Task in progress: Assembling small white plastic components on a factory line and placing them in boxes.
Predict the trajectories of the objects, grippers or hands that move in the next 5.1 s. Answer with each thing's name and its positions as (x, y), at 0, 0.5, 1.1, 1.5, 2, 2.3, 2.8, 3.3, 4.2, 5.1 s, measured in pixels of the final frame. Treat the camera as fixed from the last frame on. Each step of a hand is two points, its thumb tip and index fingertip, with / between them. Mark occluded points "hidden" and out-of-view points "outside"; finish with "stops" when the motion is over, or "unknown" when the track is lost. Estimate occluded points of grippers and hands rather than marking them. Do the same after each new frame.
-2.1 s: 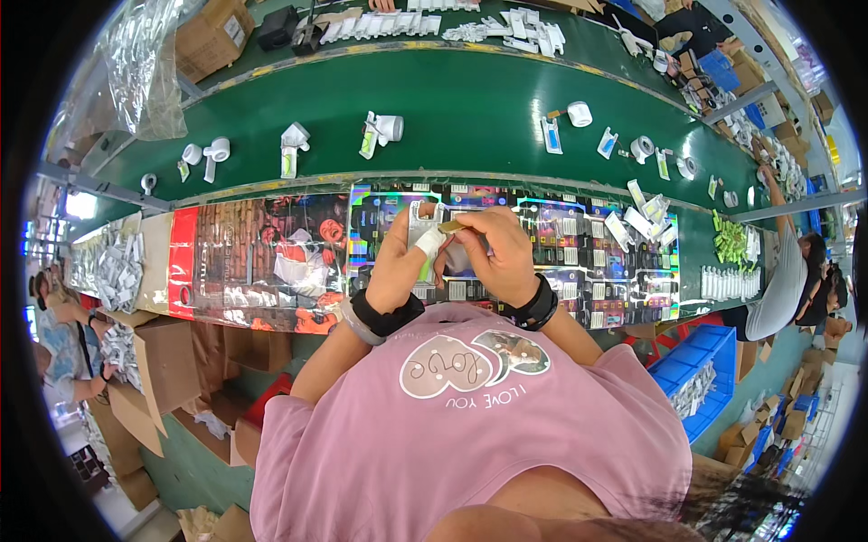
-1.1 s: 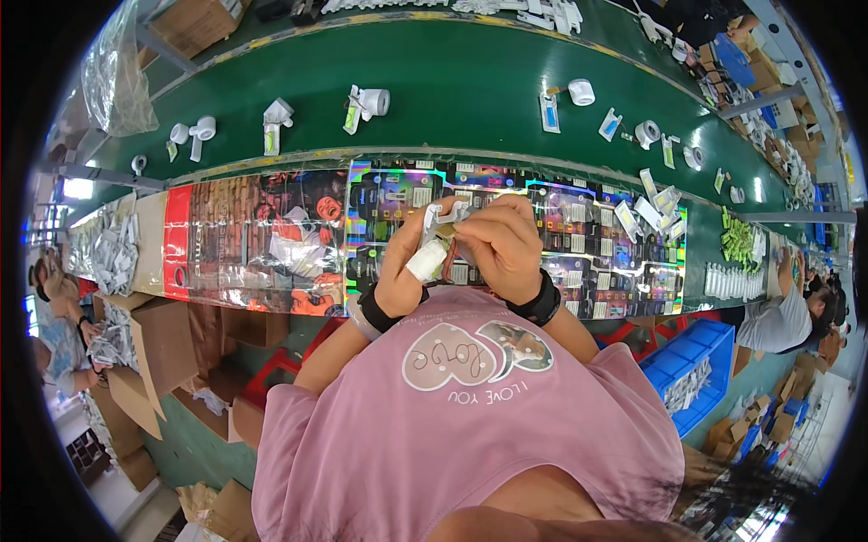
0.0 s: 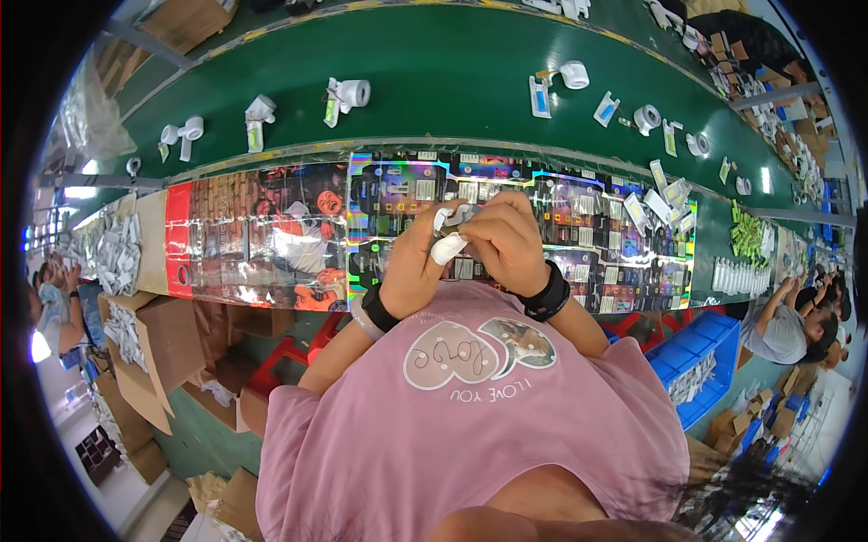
white mini fan assembly with green battery: (453, 222) (458, 224) (429, 166) (414, 115) (384, 95) (347, 96) stops
white mini fan assembly with blue battery: (559, 84) (559, 84) (559, 84) (529, 86) (506, 102) (467, 182) (448, 228) (452, 247) (468, 249) (474, 243)
left hand: (456, 238)/(458, 208) (460, 237)/(466, 207) (428, 163)/(430, 153) (411, 98)/(411, 102) (381, 97)/(355, 69) (447, 165)/(447, 136) (425, 168)/(439, 182) (430, 196)/(438, 178) (463, 255)/(468, 204) (468, 258)/(475, 211)
right hand: (468, 237)/(466, 228) (467, 241)/(468, 233) (510, 137)/(513, 127) (507, 80)/(513, 73) (491, 96)/(493, 93) (465, 151)/(466, 141) (468, 199)/(467, 185) (459, 222)/(462, 210) (483, 246)/(483, 241) (487, 247)/(485, 239)

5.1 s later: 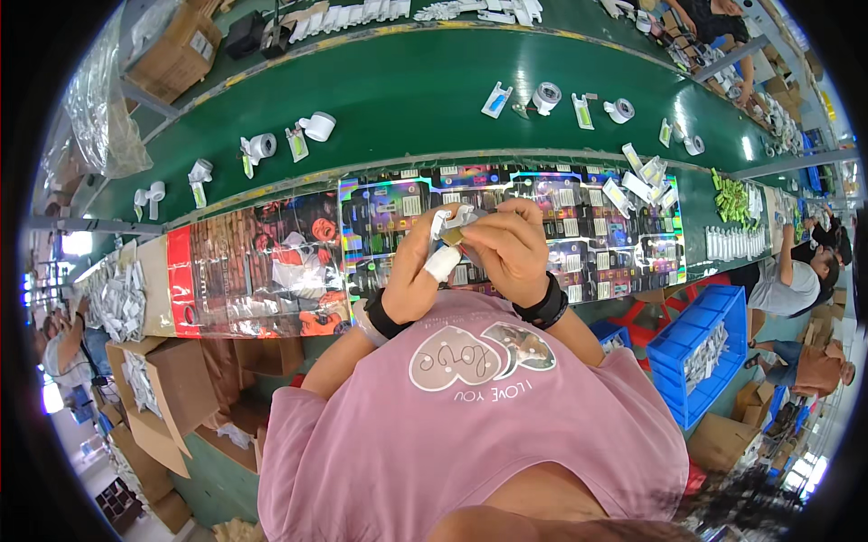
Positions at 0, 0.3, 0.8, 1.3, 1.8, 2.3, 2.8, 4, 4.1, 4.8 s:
white mini fan assembly with blue battery: (453, 228) (451, 226) (447, 225) (391, 117) (352, 116) (312, 131) stops
white mini fan assembly with blue battery: (523, 99) (523, 99) (523, 99) (523, 99) (446, 77) (350, 259) (352, 281) (427, 185) (435, 185) (447, 193)
left hand: (455, 253)/(456, 210) (460, 247)/(459, 205) (449, 235)/(455, 210) (385, 116)/(399, 126) (400, 131)/(380, 107) (444, 236)/(444, 187) (445, 233)/(425, 208) (440, 226)/(433, 188) (442, 228)/(435, 189) (452, 234)/(444, 196)
right hand: (471, 241)/(468, 232) (470, 240)/(467, 231) (458, 243)/(455, 231) (486, 126)/(484, 109) (501, 120)/(501, 116) (467, 214)/(460, 213) (467, 225)/(464, 218) (460, 215)/(456, 207) (461, 217)/(458, 208) (463, 224)/(461, 216)

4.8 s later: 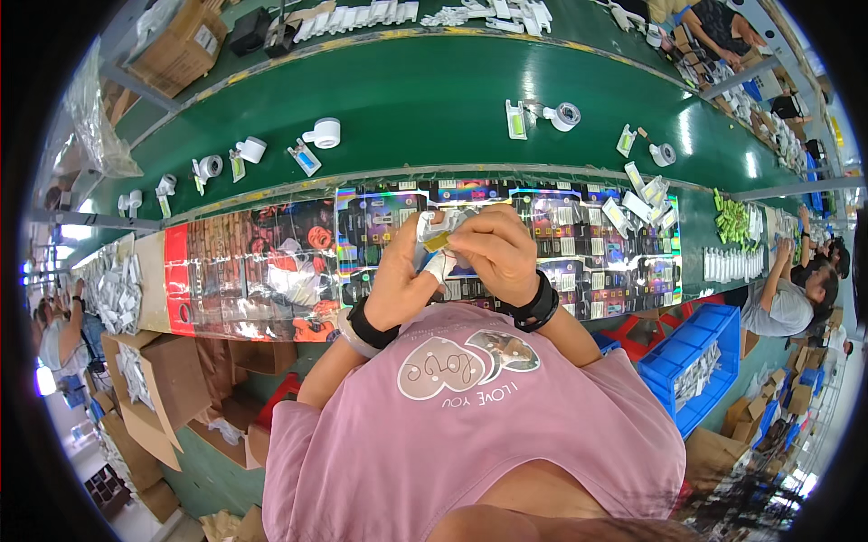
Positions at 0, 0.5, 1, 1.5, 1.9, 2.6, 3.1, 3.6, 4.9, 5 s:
white mini fan assembly with blue battery: (438, 233) (435, 233) (437, 231) (429, 201) (383, 127) (290, 144) stops
white mini fan assembly with green battery: (542, 118) (542, 118) (542, 118) (542, 118) (517, 107) (465, 170) (455, 259) (429, 258) (441, 244) (439, 243)
left hand: (446, 256)/(440, 217) (436, 257)/(442, 215) (440, 245)/(446, 213) (415, 180)/(429, 182) (366, 146)/(359, 140) (432, 195)/(425, 157) (418, 226)/(429, 215) (432, 243)/(434, 216) (448, 264)/(448, 224) (446, 266)/(450, 227)
right hand: (458, 247)/(455, 241) (454, 246)/(453, 240) (452, 246)/(451, 238) (461, 197)/(463, 188) (515, 115)/(513, 100) (448, 173)/(447, 161) (454, 225)/(457, 213) (456, 243)/(458, 230) (457, 253)/(459, 244) (458, 253)/(460, 244)

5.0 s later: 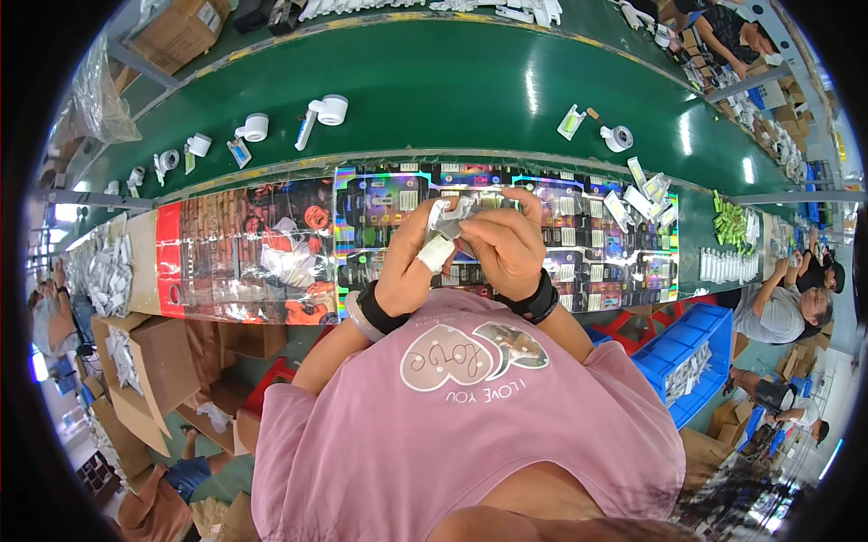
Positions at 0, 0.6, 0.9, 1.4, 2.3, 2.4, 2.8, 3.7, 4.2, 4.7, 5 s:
white mini fan assembly with green battery: (450, 222) (450, 216) (442, 205) (421, 129) (320, 111) stops
white mini fan assembly with green battery: (597, 130) (597, 130) (597, 130) (584, 115) (500, 140) (462, 171) (432, 244) (428, 225) (437, 219) stops
left hand: (450, 250)/(454, 209) (449, 232)/(454, 201) (441, 210)/(451, 193) (412, 130)/(414, 129) (391, 149)/(374, 114) (432, 194)/(414, 138) (435, 248)/(437, 221) (428, 224)/(436, 200) (438, 241)/(439, 198) (432, 242)/(445, 202) (441, 237)/(443, 200)
right hand: (462, 236)/(466, 227) (460, 231)/(461, 225) (454, 216)/(455, 210) (550, 133)/(550, 123) (514, 145)/(514, 135) (485, 174)/(485, 161) (466, 250)/(461, 240) (459, 220)/(461, 211) (451, 232)/(451, 222) stops

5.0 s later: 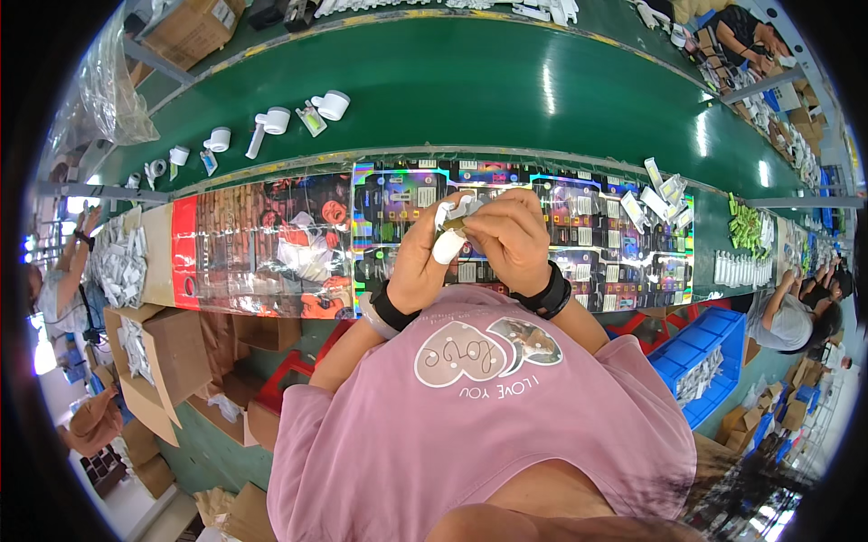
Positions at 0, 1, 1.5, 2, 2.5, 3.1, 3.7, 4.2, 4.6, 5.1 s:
white mini fan assembly with green battery: (457, 218) (488, 160) (420, 117) (447, 113) stops
white housing with yellow LED strip: (633, 210) (633, 210) (625, 207) (573, 211) (554, 223) (563, 216) (590, 217) (597, 238) (613, 241) (631, 245)
white housing with yellow LED strip: (655, 203) (655, 203) (655, 203) (655, 203) (655, 203) (634, 201) (618, 226) (613, 229) (618, 233) (632, 245)
white housing with yellow LED strip: hidden (673, 187) (673, 187) (673, 187) (673, 187) (673, 187) (673, 187) (661, 181) (636, 236) (646, 241)
white housing with yellow LED strip: hidden (685, 197) (685, 197) (685, 197) (685, 197) (685, 197) (685, 197) (685, 197) (685, 197) (670, 214)
left hand: (459, 234)/(461, 196) (437, 169)/(440, 160) (383, 117)/(375, 110) (449, 203)/(462, 189) (518, 237)/(522, 211) (558, 254)/(551, 218) (582, 236)/(578, 195) (586, 256)/(593, 212) (605, 269)/(620, 223) (623, 269)/(634, 225)
right hand: (472, 230)/(472, 221) (580, 185)/(581, 178) (606, 217)/(625, 201) (555, 234)/(559, 221) (558, 258)/(564, 245) (638, 206)/(638, 193) (624, 252)/(622, 243) (650, 206)/(654, 188) (641, 261)/(638, 251) (650, 237)/(653, 221)

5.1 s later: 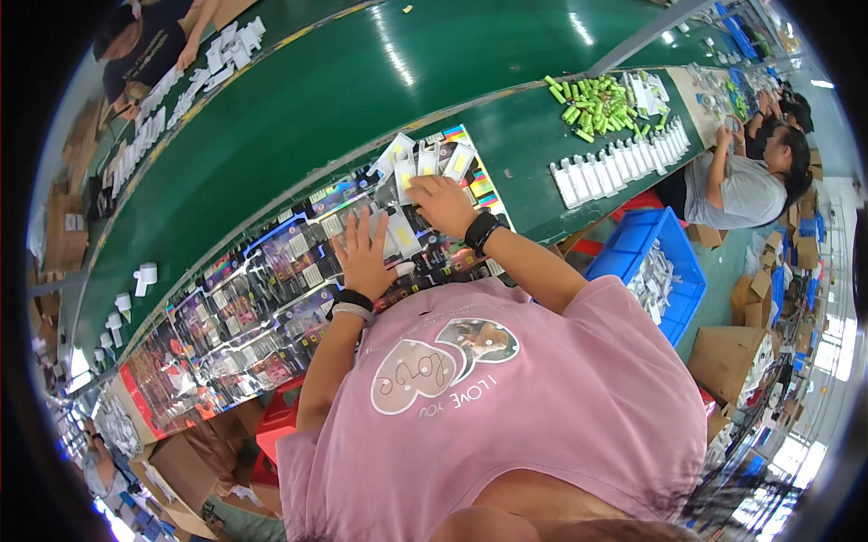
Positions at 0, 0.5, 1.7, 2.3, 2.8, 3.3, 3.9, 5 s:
white housing with yellow LED strip: (406, 180) (427, 223) hidden hidden hidden hidden hidden hidden
white housing with yellow LED strip: (429, 163) (429, 163) (459, 206) stops
white housing with yellow LED strip: (460, 163) (460, 163) (468, 165) (466, 166) (492, 200) (482, 198) stops
white housing with yellow LED strip: (393, 154) (393, 154) (393, 154) (393, 154) (393, 154) (393, 154) (383, 166) (491, 196)
left hand: (405, 267)/(382, 217) (391, 266)/(385, 222) (452, 244)/(434, 191) (450, 234)/(441, 186) (444, 238)/(436, 189) (447, 238)/(436, 189) (447, 234)/(430, 191) (459, 243)/(440, 189)
right hand: (422, 211)/(412, 193) (437, 250)/(427, 243) (467, 199)/(468, 197) (469, 183)/(467, 175) (492, 199)/(485, 189) (468, 213)/(477, 195) (396, 163)/(383, 153) (491, 208)/(503, 192)

